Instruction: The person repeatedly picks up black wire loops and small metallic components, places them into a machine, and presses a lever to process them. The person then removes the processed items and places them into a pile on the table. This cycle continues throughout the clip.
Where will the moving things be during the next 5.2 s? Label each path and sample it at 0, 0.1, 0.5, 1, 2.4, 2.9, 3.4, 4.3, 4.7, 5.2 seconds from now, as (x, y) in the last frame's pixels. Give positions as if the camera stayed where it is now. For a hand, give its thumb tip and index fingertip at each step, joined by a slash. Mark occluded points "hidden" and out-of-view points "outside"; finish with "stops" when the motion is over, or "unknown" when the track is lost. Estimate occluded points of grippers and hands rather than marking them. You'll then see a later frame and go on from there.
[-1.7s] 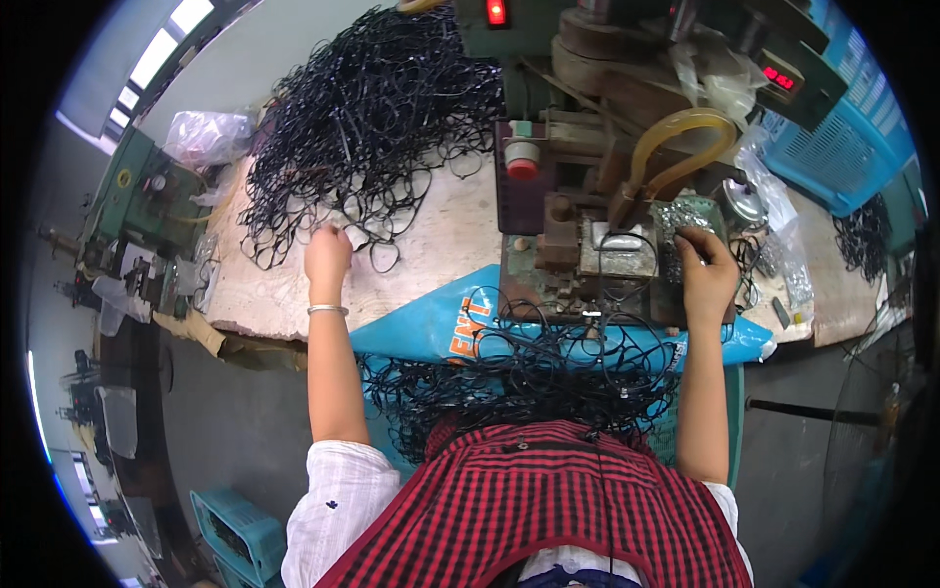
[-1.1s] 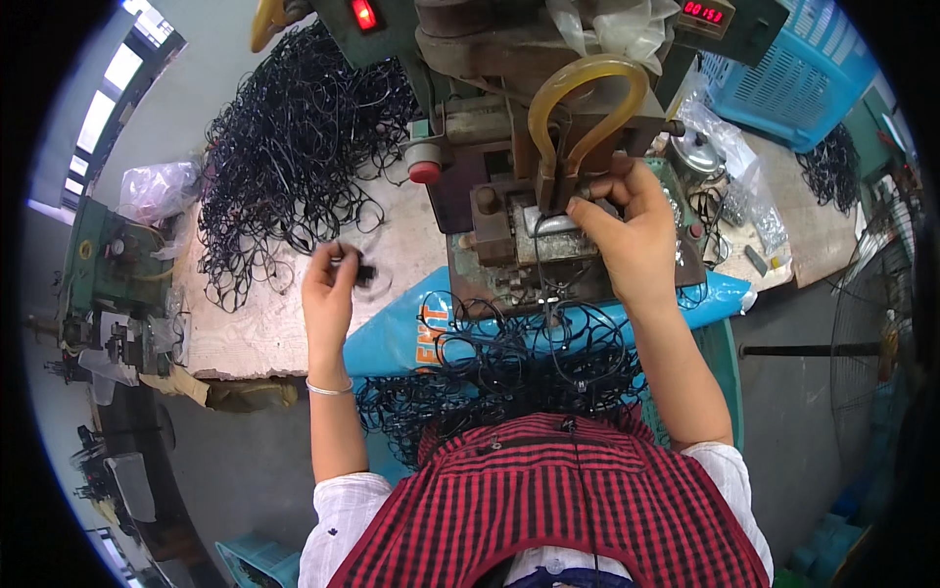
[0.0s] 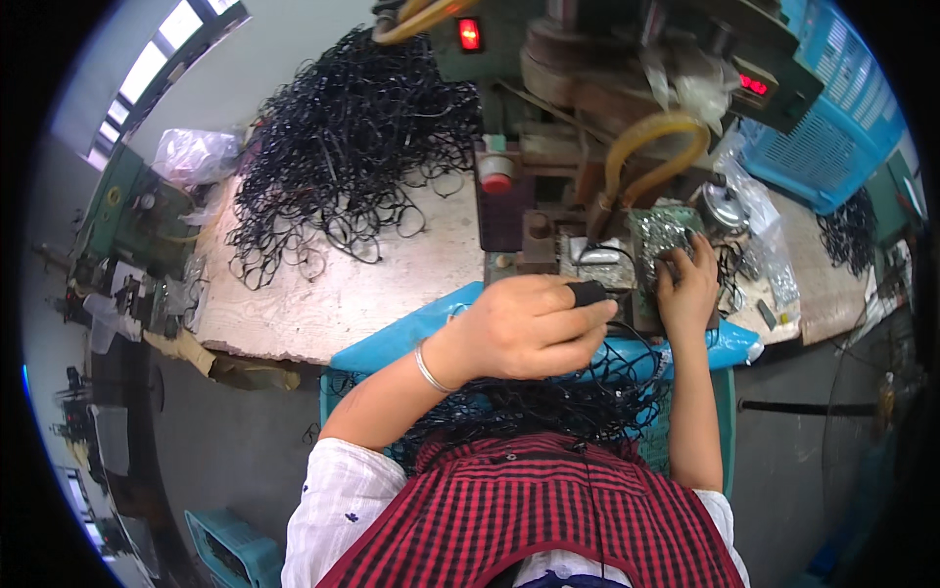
black wire loop: hidden hidden hidden (347, 241) (602, 278) (605, 293) (605, 293) hidden hidden hidden
black wire loop: hidden hidden hidden hidden hidden hidden (385, 254) (437, 230) (478, 166) (607, 290)
left hand: (589, 329)/(592, 330) (586, 337)/(593, 333) (335, 215)/(316, 214) (359, 264)/(336, 236) (595, 338)/(597, 337) (434, 298)/(437, 279) (393, 267)/(395, 259) (398, 220)/(395, 206) (483, 185)/(457, 173) (573, 342)/(582, 342)
right hand: (666, 263)/(670, 257) (668, 261)/(671, 255) (677, 250)/(679, 244) (655, 252)/(657, 235) (663, 267)/(672, 257) (690, 256)/(693, 252) (689, 274)/(693, 268) (596, 245)/(608, 232) (584, 248)/(618, 219) (673, 286)/(686, 274)

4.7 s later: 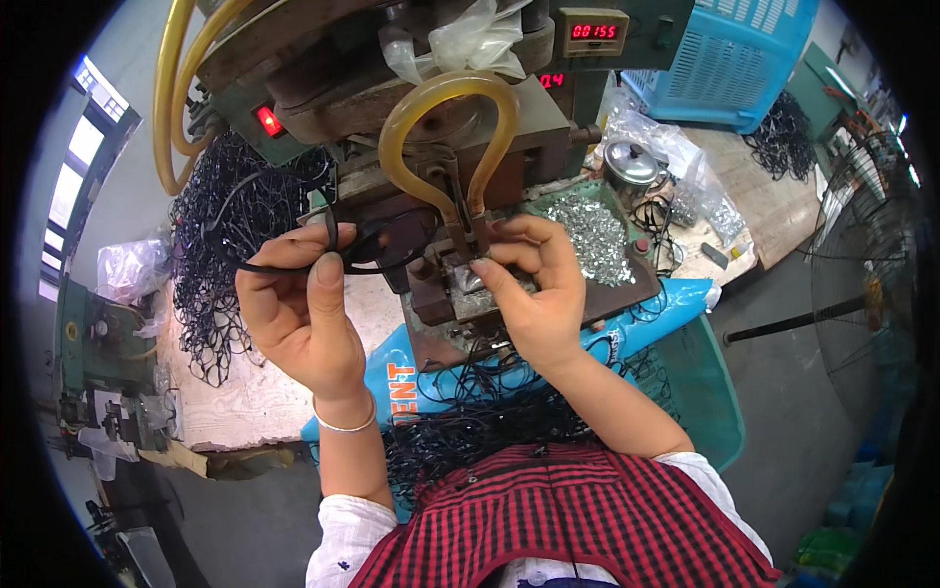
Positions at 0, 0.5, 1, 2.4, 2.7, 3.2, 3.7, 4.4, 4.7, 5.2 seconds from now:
black wire loop: (320, 243) (502, 308) (507, 299) hidden hidden hidden hidden hidden hidden hidden
black wire loop: hidden hidden (262, 343) (305, 321) (313, 330) (492, 305) (481, 335) (481, 335) (481, 335) hidden
black wire loop: hidden hidden hidden hidden hidden hidden hidden hidden (310, 286) (428, 407)
left hand: (329, 260)/(305, 255) (486, 368)/(489, 370) (501, 357)/(507, 352) (315, 340)/(308, 330) (308, 346)/(288, 342) (504, 361)/(500, 355) (383, 306)/(358, 282) (275, 281)/(274, 258) (312, 277)/(293, 259) (375, 343)/(405, 329)
right hand: (475, 269)/(501, 227) (599, 266)/(609, 250) (611, 231)/(613, 221) (480, 255)/(496, 200) (508, 291)/(515, 219) (591, 245)/(603, 233) (596, 246)/(601, 240) (528, 247)/(527, 233) (491, 257)/(506, 216) (569, 249)/(567, 227)

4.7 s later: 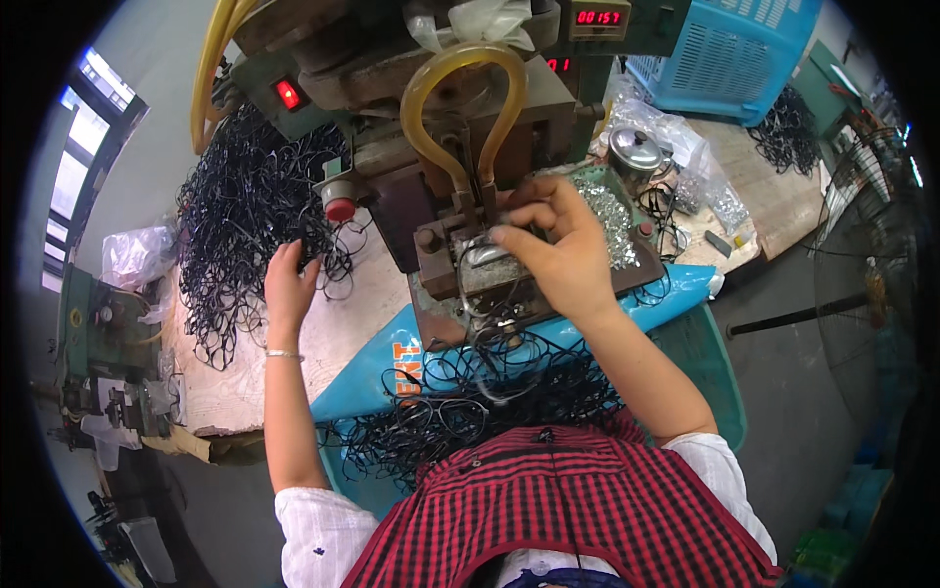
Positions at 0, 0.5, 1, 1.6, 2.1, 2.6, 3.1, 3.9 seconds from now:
black wire loop: (316, 269) (435, 379) (507, 292) (503, 307) (503, 307) hidden hidden hidden
black wire loop: hidden hidden hidden (353, 265) (348, 304) (324, 206) (511, 283) (511, 296)
left hand: (317, 260)/(299, 242) (383, 317)/(412, 305) (494, 294)/(533, 305) (337, 237)/(330, 242) (335, 286)/(326, 272) (277, 220)/(277, 198) (506, 330)/(507, 333) (347, 242)/(344, 237)
right hand: (498, 234)/(513, 195) (574, 229)/(572, 207) (607, 216)/(609, 208) (587, 218)/(588, 210) (532, 231)/(540, 196) (482, 239)/(495, 190) (600, 233)/(608, 223) (585, 211)/(588, 203)

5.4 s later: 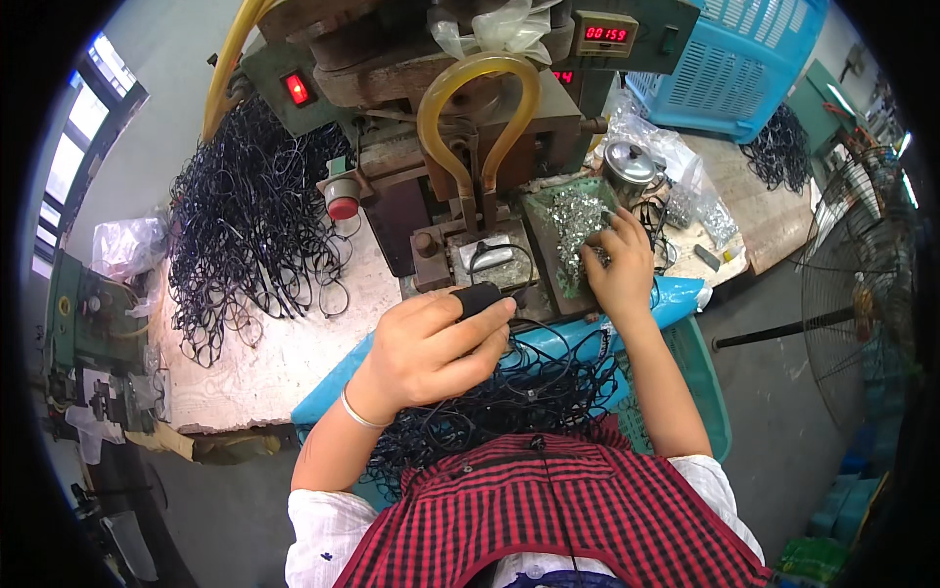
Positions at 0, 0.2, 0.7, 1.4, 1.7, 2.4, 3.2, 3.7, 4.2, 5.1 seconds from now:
black wire loop: (504, 288) (503, 290) (492, 309) (492, 309) hidden hidden hidden hidden hidden hidden
black wire loop: hidden hidden hidden (329, 318) (309, 227) (498, 297) (493, 310) (493, 310) hidden hidden
black wire loop: hidden hidden hidden hidden hidden hidden hidden (314, 305) (306, 219) (496, 311)
left hand: (495, 334)/(493, 337) (494, 336)/(493, 339) (314, 263)/(298, 258) (331, 303)/(317, 302) (325, 250)/(312, 227) (492, 303)/(520, 315) (314, 275)/(297, 270) (301, 288)/(304, 279) (339, 246)/(311, 243) (313, 308)/(302, 301)
right hand: (591, 247)/(598, 236) (571, 250)/(574, 239) (583, 222)/(587, 213) (509, 235)/(515, 200) (483, 247)/(499, 188) (596, 236)/(601, 230) (590, 242)/(592, 235) (500, 240)/(513, 203) (504, 256)/(513, 204) (605, 234)/(605, 225)

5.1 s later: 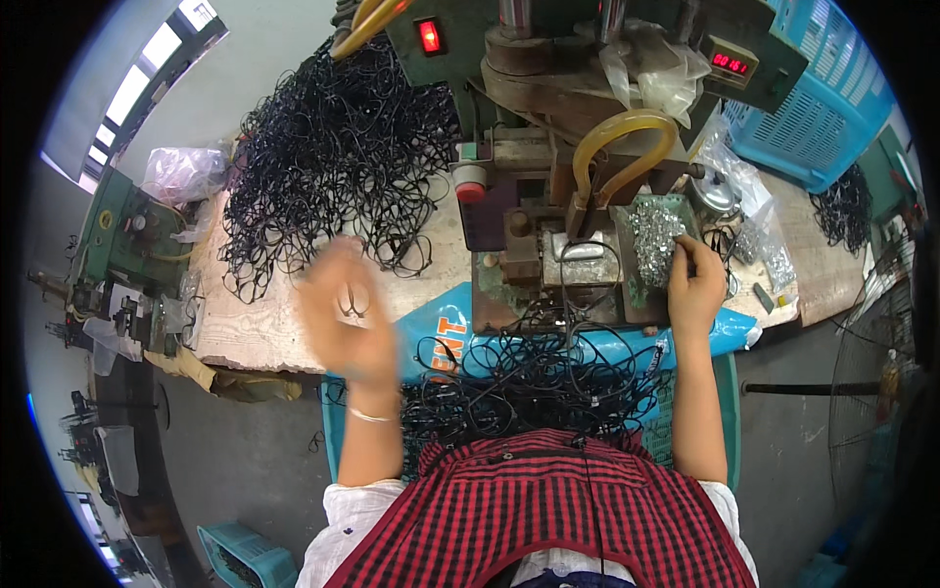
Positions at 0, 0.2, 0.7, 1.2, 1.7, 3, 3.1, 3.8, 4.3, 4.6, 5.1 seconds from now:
black wire loop: hidden hidden (372, 263) (433, 170) (582, 285) (569, 326) (569, 326) hidden hidden hidden hidden
black wire loop: hidden hidden hidden hidden hidden (386, 252) (396, 240) (593, 281) (579, 308) stops
left hand: (382, 267)/(371, 257) (315, 255)/(293, 270) (364, 236)/(361, 243) (397, 179)/(387, 163) (569, 326)/(568, 331) (369, 244)/(368, 240) (370, 235)/(365, 227) (563, 325)/(572, 328) (466, 327)/(467, 315) (378, 284)/(377, 268) (375, 248)/(373, 243)
right hand: (676, 250)/(677, 241) (666, 248)/(668, 238) (610, 241)/(616, 214) (576, 242)/(600, 188) (663, 254)/(671, 249) (590, 233)/(604, 202) (590, 234)/(608, 201) (660, 261)/(667, 252) (664, 254)/(668, 253) (667, 253)/(669, 246) (595, 235)/(605, 205)

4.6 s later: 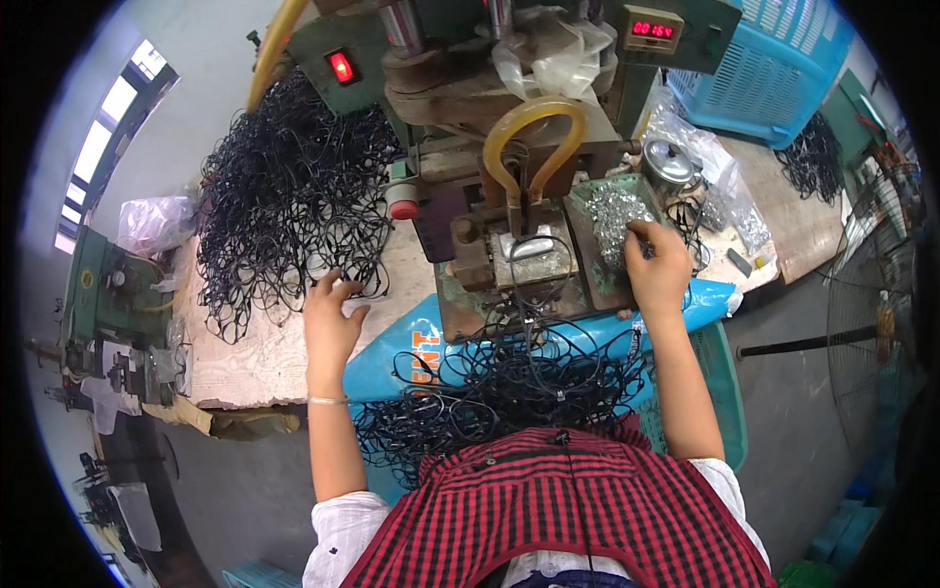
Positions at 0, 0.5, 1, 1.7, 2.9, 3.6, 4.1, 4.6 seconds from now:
black wire loop: hidden (351, 278) (371, 181) (545, 276) (534, 319) hidden hidden hidden
black wire loop: hidden hidden hidden hidden (356, 266) (353, 182) (388, 212) (454, 420)
left hand: (356, 302)/(353, 288) (346, 268)/(344, 264) (349, 198)/(333, 188) (533, 329)/(538, 323) (342, 256)/(353, 241) (358, 192)/(366, 165) (430, 243)/(442, 232) (437, 432)/(437, 419)
right hand: (635, 237)/(636, 229) (552, 229)/(558, 198) (534, 238)/(558, 186) (638, 227)/(641, 222) (547, 227)/(565, 181) (531, 229)/(561, 170) (628, 241)/(633, 232) (650, 237)/(651, 228)

